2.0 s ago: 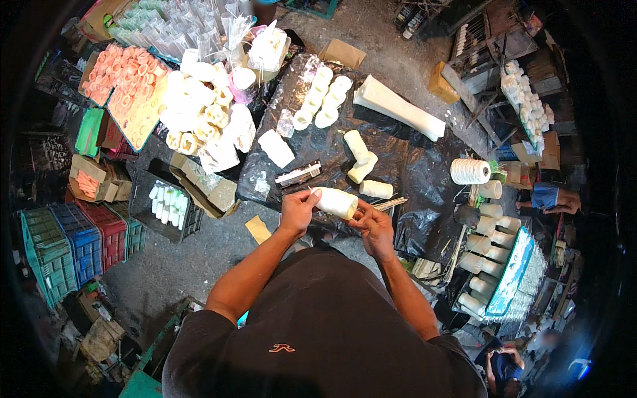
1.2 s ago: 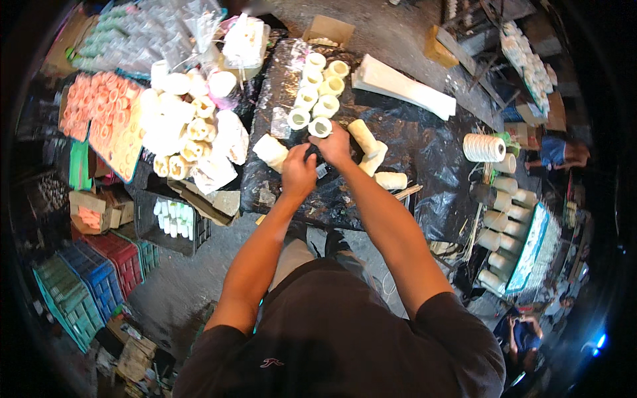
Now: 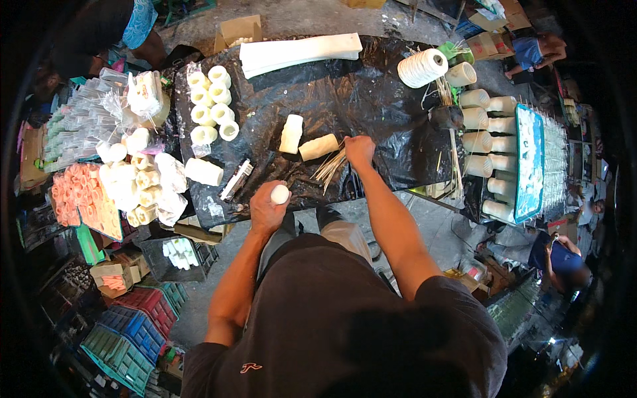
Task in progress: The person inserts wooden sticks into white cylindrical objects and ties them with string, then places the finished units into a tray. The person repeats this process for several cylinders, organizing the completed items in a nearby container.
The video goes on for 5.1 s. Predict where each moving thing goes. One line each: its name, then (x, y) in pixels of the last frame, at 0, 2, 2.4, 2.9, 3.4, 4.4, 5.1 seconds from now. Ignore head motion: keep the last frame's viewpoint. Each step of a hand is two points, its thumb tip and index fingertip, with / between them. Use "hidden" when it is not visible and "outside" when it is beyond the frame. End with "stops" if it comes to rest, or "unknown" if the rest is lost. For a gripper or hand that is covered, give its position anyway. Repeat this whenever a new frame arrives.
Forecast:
white cylindrical mold: (280, 194) (264, 220) (267, 223) (268, 226) (276, 228) (268, 220) (262, 223)
thin stiff wick stick: hidden (369, 259) (366, 255) (358, 280) (358, 243) (306, 216) (285, 211)
left hand: (286, 195)/(280, 185) (273, 215)/(264, 204) (276, 219)/(267, 208) (273, 221)/(266, 212) (283, 222)/(271, 214) (273, 219)/(261, 209) (270, 222)/(256, 211)
right hand: (342, 140)/(348, 142) (293, 245)/(291, 243) (293, 248)/(290, 247) (295, 249)/(290, 251) (288, 238)/(284, 238) (281, 232)/(278, 228) (270, 232)/(269, 229)

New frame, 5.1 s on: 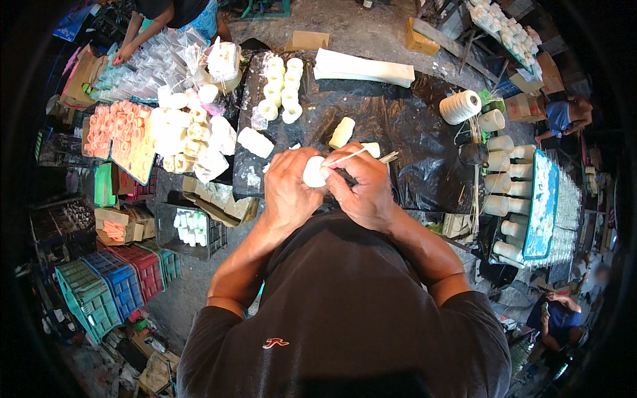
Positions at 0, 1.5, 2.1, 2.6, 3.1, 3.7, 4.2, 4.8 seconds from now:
white cylindrical mold: (316, 172) (292, 152) (293, 162) (278, 162) (282, 139) (266, 127) stops
left hand: (323, 173)/(318, 155) (270, 139)/(275, 129) (273, 161)/(280, 155) (270, 166)/(271, 165) (270, 147)/(256, 141) (265, 150)/(258, 130) (266, 144)/(257, 126) (325, 163)/(321, 152)
right hand: (326, 173)/(328, 168) (327, 162)/(320, 157) (321, 179)/(326, 155) (285, 181)/(290, 150) (282, 150)/(294, 135) (271, 138)/(275, 123) (297, 161)/(299, 155) (369, 176)/(368, 174)

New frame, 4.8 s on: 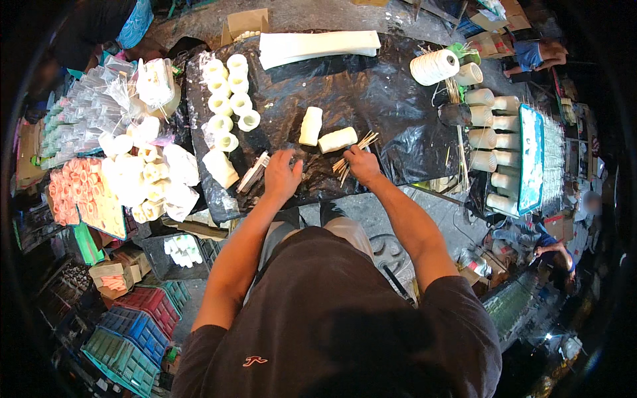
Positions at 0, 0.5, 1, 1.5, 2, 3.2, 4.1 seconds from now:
white cylindrical mold: (311, 126) (301, 132) (317, 175) (330, 197) (315, 203) (325, 214) (338, 234)
thin stiff wick stick: hidden hidden hidden (351, 177) (351, 199) (426, 196) (413, 225)
left hand: (299, 163)/(291, 151) (304, 141)/(295, 129) (324, 176)/(320, 153) (347, 194)/(339, 162) (332, 197)/(331, 193) (334, 200)/(318, 191) (337, 214)/(330, 211)
right hand: (349, 160)/(347, 157) (345, 161)/(344, 159) (363, 149)/(362, 143) (365, 185)/(359, 177) (371, 203)/(369, 193) (360, 215)/(354, 209) (353, 229)/(356, 227)

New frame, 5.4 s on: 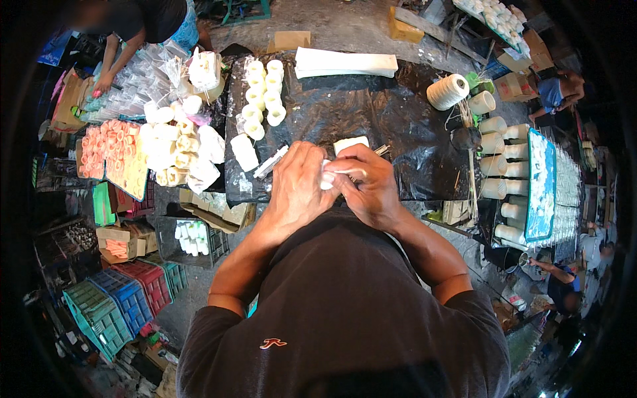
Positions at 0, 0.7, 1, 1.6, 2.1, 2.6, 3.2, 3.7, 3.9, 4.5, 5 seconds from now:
white cylindrical mold: (326, 176) (296, 153) (297, 157) (310, 159) (300, 167) (274, 134) (274, 133) (270, 128) stops
white cylindrical mold: (244, 152) (244, 152) (244, 152) (244, 152) (244, 152) (244, 152) (237, 146) (242, 170) (258, 184) (322, 147) (345, 145)
thin stiff wick stick: (348, 171) hidden hidden (279, 139) hidden hidden hidden hidden hidden hidden hidden
left hand: (333, 174)/(321, 161) (276, 126)/(295, 130) (273, 130)/(292, 133) (299, 148)/(295, 133) (291, 164)/(295, 160) (275, 154)/(271, 147) (269, 159)/(255, 153) (250, 186)/(245, 178) (265, 206)/(263, 190) (309, 180)/(307, 161) (340, 156)/(340, 145)
right hand: (334, 177)/(334, 164) (309, 163)/(309, 156) (313, 163)/(319, 164) (352, 177)/(352, 177) (322, 181)/(328, 160) (277, 147)/(282, 128) (280, 146)/(285, 133) (284, 155)/(292, 138) (303, 164)/(307, 156) (375, 158)/(376, 155) (375, 157)/(374, 158)

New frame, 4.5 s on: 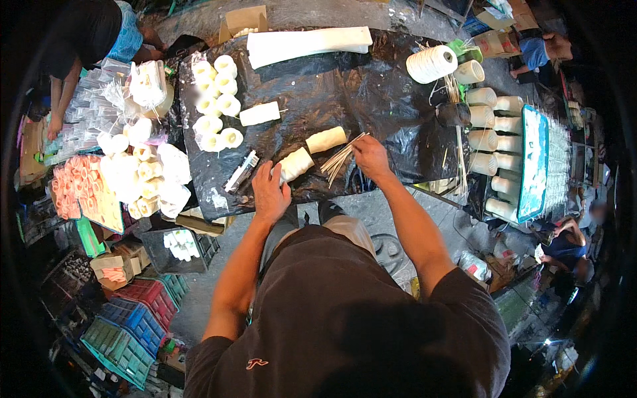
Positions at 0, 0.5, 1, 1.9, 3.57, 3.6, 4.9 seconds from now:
white cylindrical mold: (325, 139) (327, 139) (294, 149) (290, 177) (283, 234) (284, 234) (287, 220)
thin stiff wick stick: hidden hidden hidden (322, 133) (393, 247) (393, 243) (319, 231)
left hand: (285, 184)/(280, 164) (315, 150)/(314, 137) (287, 165)/(285, 152) (282, 149)/(280, 139) (302, 225)/(290, 225) (302, 225)/(290, 225) (301, 217)/(286, 206)
right hand: (355, 147)/(355, 143) (354, 144)/(353, 144) (361, 148)/(358, 144) (351, 167)/(343, 164) (306, 252)/(303, 248) (306, 251)/(304, 246) (295, 235)/(293, 229)

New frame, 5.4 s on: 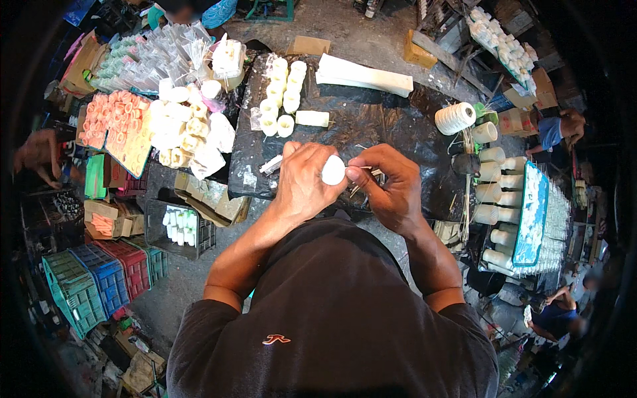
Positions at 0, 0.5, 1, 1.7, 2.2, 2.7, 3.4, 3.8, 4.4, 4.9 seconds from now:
white cylindrical mold: (313, 118) (313, 118) (313, 118) (313, 118) (313, 118) (313, 118) (298, 116) stops
white cylindrical mold: (333, 170) (317, 160) (306, 145) (295, 177) (271, 147) stops
long narrow black and white box: (273, 164) (273, 164) (273, 164) (273, 164) (273, 164) (273, 164) (273, 164) (281, 158) (318, 161) (311, 161)
thin stiff wick stick: (360, 167) (285, 119) hidden hidden hidden hidden hidden hidden hidden hidden
left hand: (342, 173)/(335, 155) (313, 122)/(308, 118) (271, 120)/(291, 122) (283, 181)/(281, 175) (272, 156)/(267, 147) (275, 151)/(265, 144) (273, 155)/(266, 146) (275, 169)/(266, 161) (312, 174)/(309, 162) (294, 145)/(290, 133)
right hand: (348, 174)/(351, 166) (367, 155)/(365, 148) (330, 161)/(334, 146) (295, 187)/(301, 163) (272, 156)/(275, 136) (301, 147)/(307, 133) (302, 123)/(305, 109) (298, 119)/(303, 113) (302, 117)/(307, 115) (310, 145)/(311, 137)

